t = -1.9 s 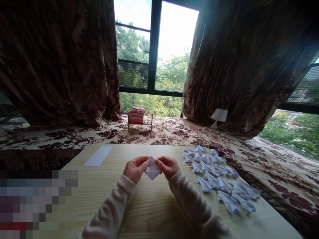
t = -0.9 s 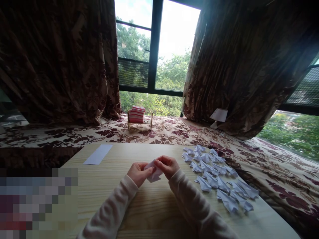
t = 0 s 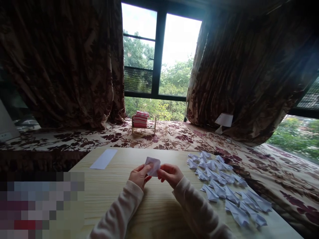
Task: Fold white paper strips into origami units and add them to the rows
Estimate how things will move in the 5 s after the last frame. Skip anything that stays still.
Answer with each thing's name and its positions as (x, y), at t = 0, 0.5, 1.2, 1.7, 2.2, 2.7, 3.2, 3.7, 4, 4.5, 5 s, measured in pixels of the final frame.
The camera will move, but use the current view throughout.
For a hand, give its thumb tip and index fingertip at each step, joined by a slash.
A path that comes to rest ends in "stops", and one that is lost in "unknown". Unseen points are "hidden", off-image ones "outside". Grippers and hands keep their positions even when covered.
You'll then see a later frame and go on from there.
folded white paper origami unit: (153, 167) (155, 173) (156, 174) (156, 174) (156, 174) (154, 175) (152, 175) stops
left hand: (152, 165)/(152, 164) (159, 170)/(158, 171) (155, 167)/(156, 168) (153, 166)/(153, 171) (155, 166)/(155, 169) (161, 175)/(159, 175) (159, 177)/(159, 176) (157, 175)/(156, 177) stops
right hand: (158, 169)/(157, 172) (160, 169)/(159, 167) (161, 169)/(160, 167) (161, 169)/(160, 166) (161, 169)/(160, 166) (159, 171)/(158, 168) (160, 173)/(156, 171) (159, 172)/(157, 175) stops

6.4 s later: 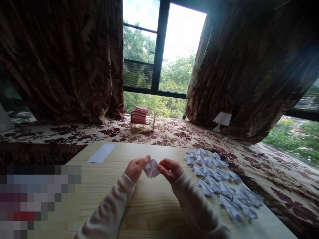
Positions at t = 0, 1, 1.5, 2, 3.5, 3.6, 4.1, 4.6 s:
folded white paper origami unit: (152, 169) (149, 165) (151, 166) (152, 167) (155, 165) (157, 163) (152, 164) (150, 163)
left hand: (151, 156)/(155, 163) (151, 160)/(151, 159) (153, 162)/(154, 162) (157, 163)/(157, 163) (150, 157)/(154, 166) (155, 162)/(157, 167) stops
right hand: (158, 167)/(159, 169) (158, 167)/(153, 161) (157, 165)/(155, 166) (157, 163)/(158, 164) (161, 157)/(159, 163) (162, 157)/(160, 162) (158, 158)/(156, 162) (158, 164)/(156, 163)

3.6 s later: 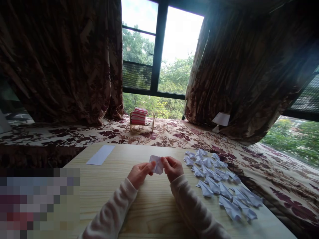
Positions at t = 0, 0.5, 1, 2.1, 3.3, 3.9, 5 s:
folded white paper origami unit: (157, 165) (152, 165) (149, 164) (148, 166) (146, 165) (144, 168) (150, 169)
left hand: (155, 163)/(156, 169) (155, 163)/(156, 164) (153, 163)/(154, 164) (153, 164)/(152, 166) (149, 160)/(149, 162) (150, 162)/(151, 168) (155, 165)/(154, 170)
right hand: (161, 158)/(160, 163) (157, 160)/(155, 164) (157, 166)/(155, 165) (156, 168)/(153, 170) (155, 166)/(155, 162) (154, 171)/(149, 165) (156, 164)/(156, 166)

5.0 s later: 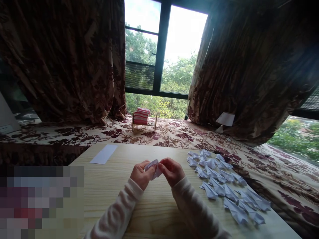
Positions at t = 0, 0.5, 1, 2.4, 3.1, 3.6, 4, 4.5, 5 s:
folded white paper origami unit: (154, 169) (155, 172) (152, 160) (152, 166) (150, 165) (151, 164) (151, 161) (149, 164) (150, 166)
left hand: (158, 165)/(157, 170) (162, 169)/(160, 174) (154, 161)/(154, 162) (156, 166)/(156, 168) (156, 164)/(155, 167) (158, 165)/(157, 167) (154, 160)/(154, 162) (156, 162)/(157, 163) (156, 163)/(157, 167)
right hand: (159, 164)/(159, 166) (159, 169)/(162, 173) (154, 165)/(155, 173) (160, 168)/(157, 171) (159, 168)/(155, 170) (157, 166)/(159, 171) (155, 164)/(156, 171) (158, 170)/(155, 163) (159, 167)/(154, 166)

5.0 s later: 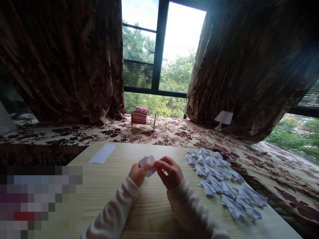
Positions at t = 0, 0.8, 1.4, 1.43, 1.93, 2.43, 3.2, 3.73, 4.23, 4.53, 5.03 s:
folded white paper origami unit: (148, 165) (150, 165) (153, 166) (153, 166) (154, 170) (155, 166) (152, 159) (152, 160) (152, 159) (153, 158) (153, 156)
left hand: (154, 161)/(155, 165) (156, 162)/(156, 161) (158, 165)/(158, 162) (158, 165)/(158, 162) (160, 169)/(160, 171) (150, 157)/(154, 161) (149, 158)/(150, 163) (151, 159)/(151, 165) (154, 163)/(153, 169) stops
right hand: (157, 166)/(152, 164) (158, 165)/(154, 166) (158, 163)/(159, 164) (158, 163)/(159, 164) (157, 165)/(161, 172) (160, 160)/(160, 165) (156, 169)/(154, 164) (157, 167)/(154, 169) (157, 167)/(154, 168) (157, 165)/(160, 167) (156, 162)/(159, 168)

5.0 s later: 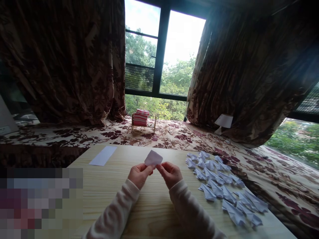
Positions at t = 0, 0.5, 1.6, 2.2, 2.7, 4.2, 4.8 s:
folded white paper origami unit: (154, 159) (152, 161) (154, 165) (156, 164) (156, 170) (154, 173) (154, 168)
left hand: (156, 165)/(154, 172) (156, 167)/(156, 170) (152, 162)/(150, 160) (152, 162)/(151, 160) (155, 164)/(155, 162) (154, 164)/(155, 168) (152, 163)/(155, 162)
right hand: (157, 165)/(159, 171) (156, 166)/(157, 172) (157, 168)/(157, 175) (164, 161)/(165, 158) (161, 165)/(160, 166) (159, 170)/(152, 169) (160, 166)/(158, 166)

